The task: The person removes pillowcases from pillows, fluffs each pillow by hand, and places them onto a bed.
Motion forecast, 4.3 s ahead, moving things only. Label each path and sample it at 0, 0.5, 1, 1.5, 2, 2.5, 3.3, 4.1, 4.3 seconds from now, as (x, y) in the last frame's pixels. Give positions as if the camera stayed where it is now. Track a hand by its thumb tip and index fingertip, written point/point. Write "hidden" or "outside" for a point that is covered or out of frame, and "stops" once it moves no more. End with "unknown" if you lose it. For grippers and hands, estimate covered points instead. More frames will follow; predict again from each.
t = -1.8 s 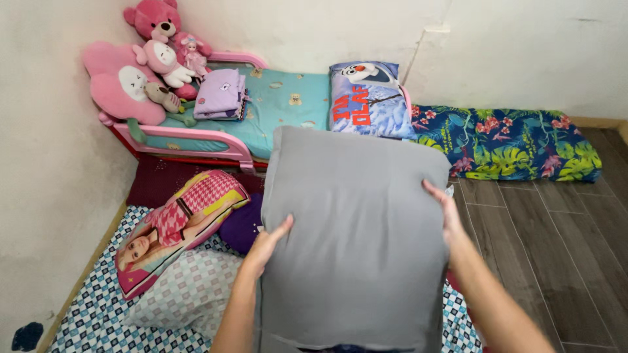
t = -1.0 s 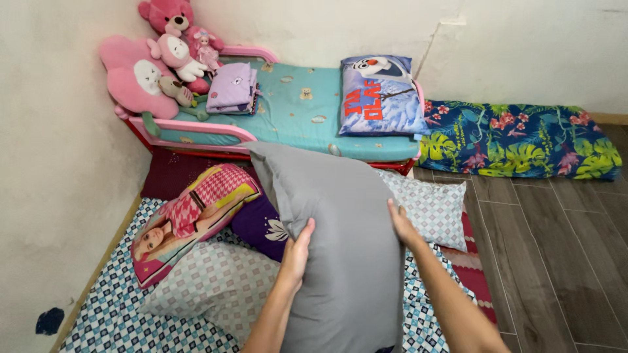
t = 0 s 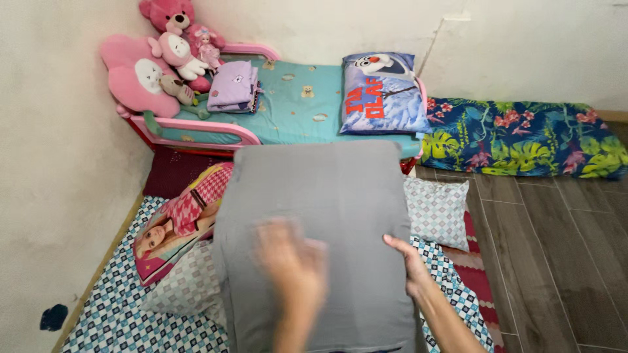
gray pillow: (316, 255) (361, 259) (372, 256) (371, 245) (358, 232) (360, 233) (375, 250) (398, 238) (399, 236)
left hand: (316, 245)/(281, 225) (291, 220)/(268, 216) (336, 221)/(317, 202) (316, 213)/(321, 216) (314, 205)/(314, 196) (304, 187)/(313, 184) (356, 209)/(340, 190) (306, 216)/(310, 221) (308, 194)/(316, 208)
right hand: (388, 237)/(375, 243) (415, 251)/(399, 255) (431, 255)/(414, 257) (422, 210)/(446, 201) (413, 200)/(414, 181) (400, 231)/(409, 195) (429, 205)/(419, 203) (497, 199)/(482, 189) (495, 172)/(487, 173)

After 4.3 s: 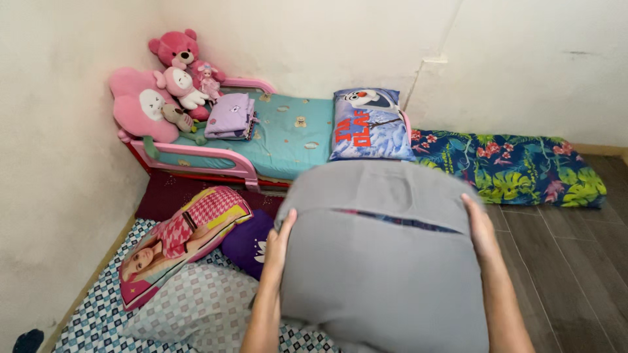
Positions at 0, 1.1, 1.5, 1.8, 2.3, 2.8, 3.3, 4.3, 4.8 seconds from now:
gray pillow: (381, 257) (323, 232) (331, 249) (337, 242) (386, 279) (393, 242) (359, 248) (342, 243) (364, 243)
left hand: (294, 216)/(303, 231) (256, 174)/(260, 204) (273, 190)/(286, 202) (273, 200)/(283, 213) (298, 216)/(288, 189) (317, 198)/(324, 186) (298, 220)/(305, 215) (341, 227)/(326, 198) (285, 206)/(267, 193)
right hand: (466, 197)/(461, 198) (401, 229)/(388, 225) (334, 301)/(342, 235) (389, 245)/(393, 221) (382, 249)/(387, 238) (412, 139)/(428, 116) (447, 164)/(448, 159) (413, 221)/(402, 225) (446, 238)/(424, 235)

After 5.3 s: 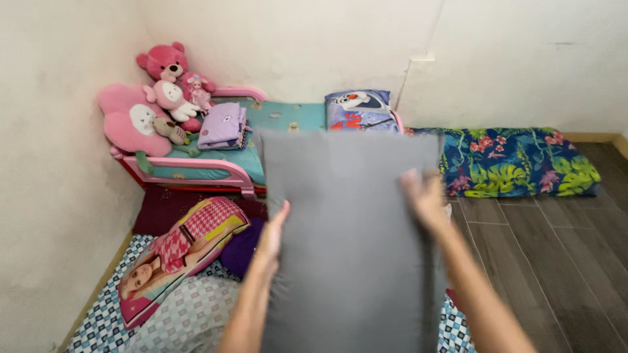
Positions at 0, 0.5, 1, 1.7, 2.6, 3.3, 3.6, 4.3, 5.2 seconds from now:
gray pillow: (351, 245) (340, 264) (322, 267) (347, 279) (328, 287) (350, 267) (346, 266) (320, 257) (365, 264)
left hand: (288, 203)/(304, 208) (289, 226)/(295, 228) (368, 249)/(359, 218) (281, 240)/(294, 245) (262, 243)/(266, 254) (268, 259)/(273, 261) (260, 227)/(267, 224) (281, 204)/(287, 202) (283, 250)/(283, 249)
right hand: (407, 174)/(423, 170) (384, 204)/(388, 204) (377, 226)/(367, 234) (411, 226)/(426, 234) (389, 260)/(379, 272) (408, 231)/(395, 231) (412, 199)/(419, 198) (401, 238)/(383, 249) (435, 210)/(425, 206)

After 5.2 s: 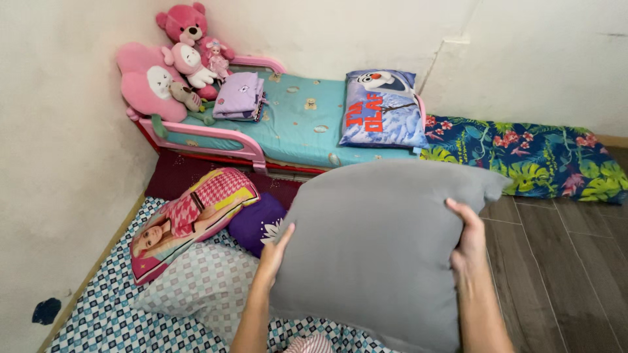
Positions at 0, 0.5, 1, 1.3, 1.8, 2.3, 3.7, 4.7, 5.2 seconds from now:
gray pillow: (373, 250) (344, 245) (307, 225) (308, 222) (356, 251) (378, 230) (310, 226) (349, 242) (327, 245)
left hand: (291, 228)/(290, 227) (299, 170)/(308, 186) (231, 177)/(244, 184) (252, 171)/(263, 193) (347, 229)/(352, 199) (306, 182)/(308, 183) (318, 202)/(288, 166) (314, 231)/(316, 231) (383, 246)/(375, 209)
right hand: (452, 203)/(442, 199) (361, 197)/(352, 200) (366, 278)/(389, 223) (343, 265)/(354, 217) (355, 230)/(361, 211) (401, 157)/(407, 144) (379, 206)/(364, 207) (392, 195)/(402, 181) (379, 230)/(370, 223)

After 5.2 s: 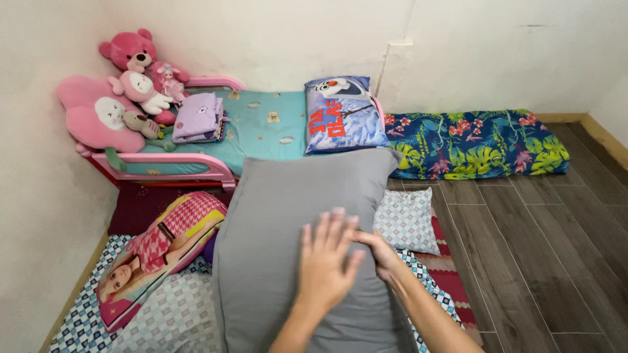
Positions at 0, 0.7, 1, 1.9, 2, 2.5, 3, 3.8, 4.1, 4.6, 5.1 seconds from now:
gray pillow: (304, 260) (334, 273) (308, 282) (320, 266) (334, 254) (329, 252) (279, 245) (248, 121) (265, 124) (273, 85) (282, 118)
left hand: (358, 251)/(344, 216) (266, 255)/(276, 259) (267, 250)/(278, 250) (305, 248)/(290, 231) (276, 260)/(257, 255) (252, 200)/(261, 214) (234, 188)/(236, 206) (244, 202)/(238, 196) (253, 192)/(243, 173) (250, 149)/(241, 143) (265, 139)/(249, 141)
right hand: (354, 236)/(345, 230) (389, 228)/(395, 231) (306, 283)/(307, 253) (354, 227)/(347, 228) (374, 216)/(366, 214) (362, 186)/(365, 189) (338, 310)/(340, 248) (297, 147)/(288, 127) (302, 116)/(296, 98) (300, 67)/(300, 53) (308, 127)/(315, 122)

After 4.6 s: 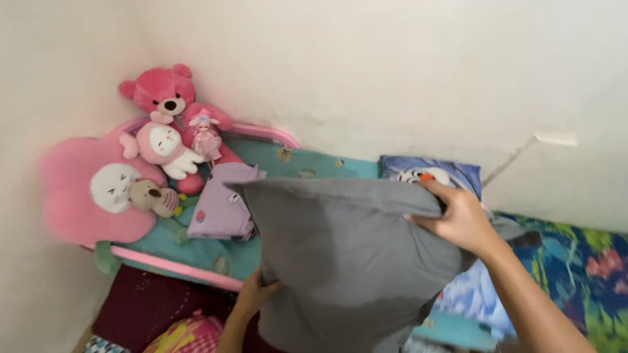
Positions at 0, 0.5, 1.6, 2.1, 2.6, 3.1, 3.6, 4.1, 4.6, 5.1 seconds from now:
gray pillow: (348, 263) (343, 219) (325, 225) stops
pink Barbie pillow: (186, 338) (186, 338) (186, 338) outside outside outside outside outside outside outside
left hand: (283, 281)/(273, 259) (311, 233)/(288, 225) (287, 296)/(275, 295) outside outside outside outside unknown
right hand: (410, 219)/(416, 186) (377, 220)/(388, 210) (326, 290)/(328, 266) outside/(261, 349) outside outside unknown

